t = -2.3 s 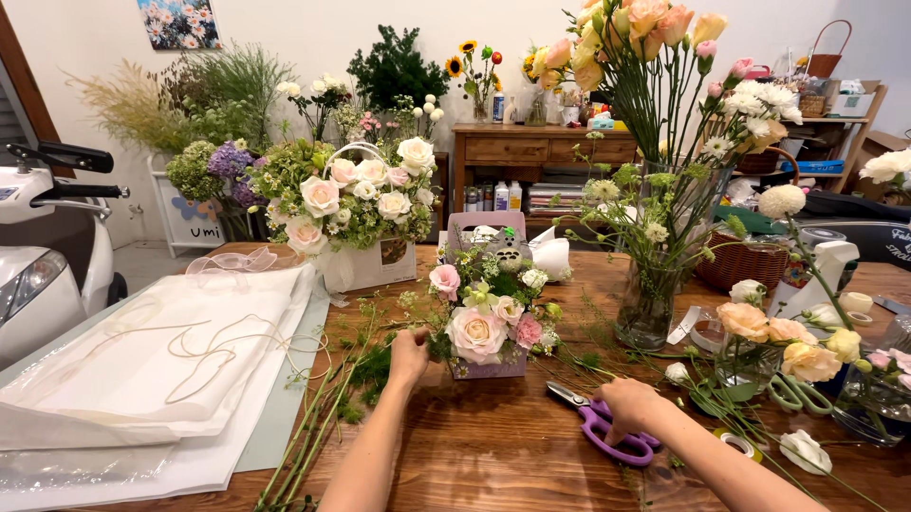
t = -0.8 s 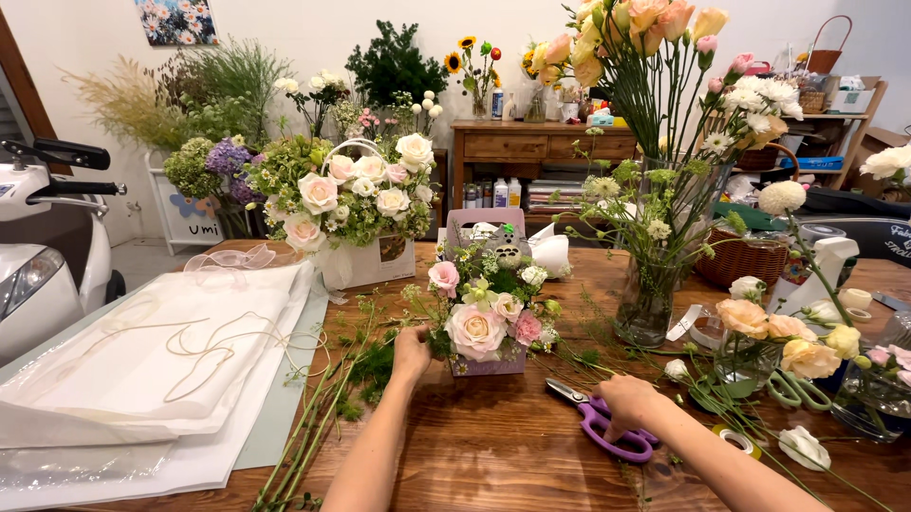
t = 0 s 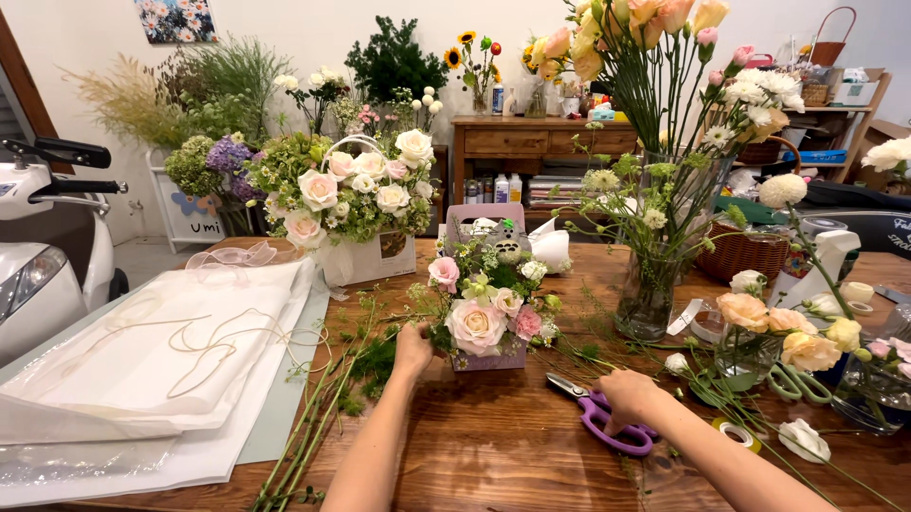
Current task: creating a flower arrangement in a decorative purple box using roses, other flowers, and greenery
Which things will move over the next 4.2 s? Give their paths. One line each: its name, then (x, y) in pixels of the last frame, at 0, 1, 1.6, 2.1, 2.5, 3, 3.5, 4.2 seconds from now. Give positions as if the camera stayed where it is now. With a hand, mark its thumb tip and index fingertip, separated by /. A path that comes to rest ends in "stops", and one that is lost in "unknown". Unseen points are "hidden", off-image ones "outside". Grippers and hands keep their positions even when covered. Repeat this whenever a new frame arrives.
thin green sprig with tiny white flowers: (419, 304) (420, 323) (416, 320) (410, 318) (405, 317) (392, 306) (390, 310) (380, 309)
left hand: (431, 342)/(432, 324) (440, 358)/(439, 363) (442, 357)/(441, 363) (444, 356)/(448, 361) (444, 357)/(447, 362) (428, 348)/(430, 347) (416, 346)/(419, 345) (419, 346)/(421, 347)

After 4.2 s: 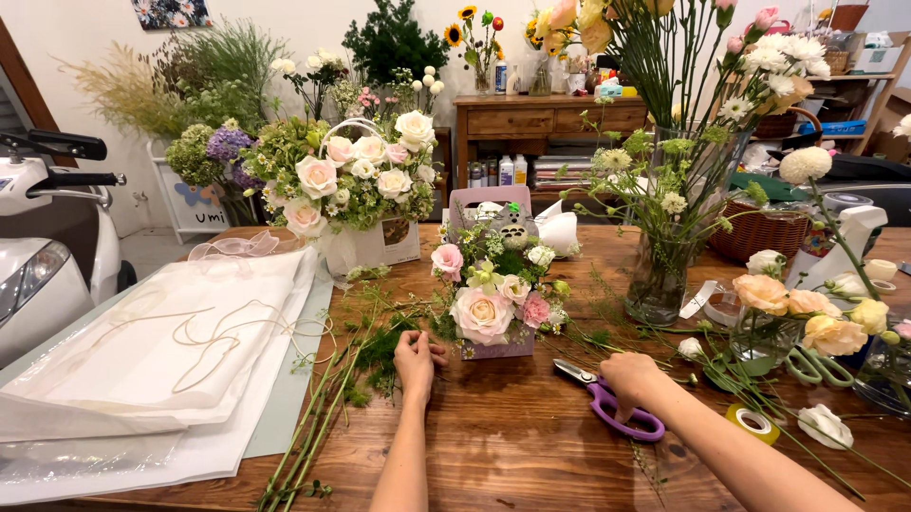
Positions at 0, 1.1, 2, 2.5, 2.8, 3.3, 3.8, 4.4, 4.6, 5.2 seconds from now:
purple-handled scissors: (608, 397) (606, 398) (556, 365) (591, 377) (646, 383) (694, 390) (677, 381) (598, 322) (563, 339) (593, 385)
thin green sprig with tiny white flowers: (384, 297) (376, 304) (478, 352) (512, 370) (578, 340) (631, 366) (624, 364) (566, 327) (530, 327) (420, 310)
left hand: (425, 334)/(428, 335) (427, 342)/(430, 341) (460, 378)/(464, 380) (495, 378)/(494, 380) (533, 381)/(535, 383) (606, 382)/(610, 384) (611, 381)/(612, 382) (569, 341)/(570, 333) (530, 340)/(530, 334) (426, 328)/(428, 325)
right hand: (622, 426)/(613, 383) (617, 421)/(601, 373) (539, 407)/(542, 345) (578, 421)/(576, 356) (633, 420)/(632, 369) (665, 395)/(672, 384) (643, 389)/(654, 383) (577, 346)/(586, 310) (539, 354)/(544, 317) (577, 392)/(575, 379)

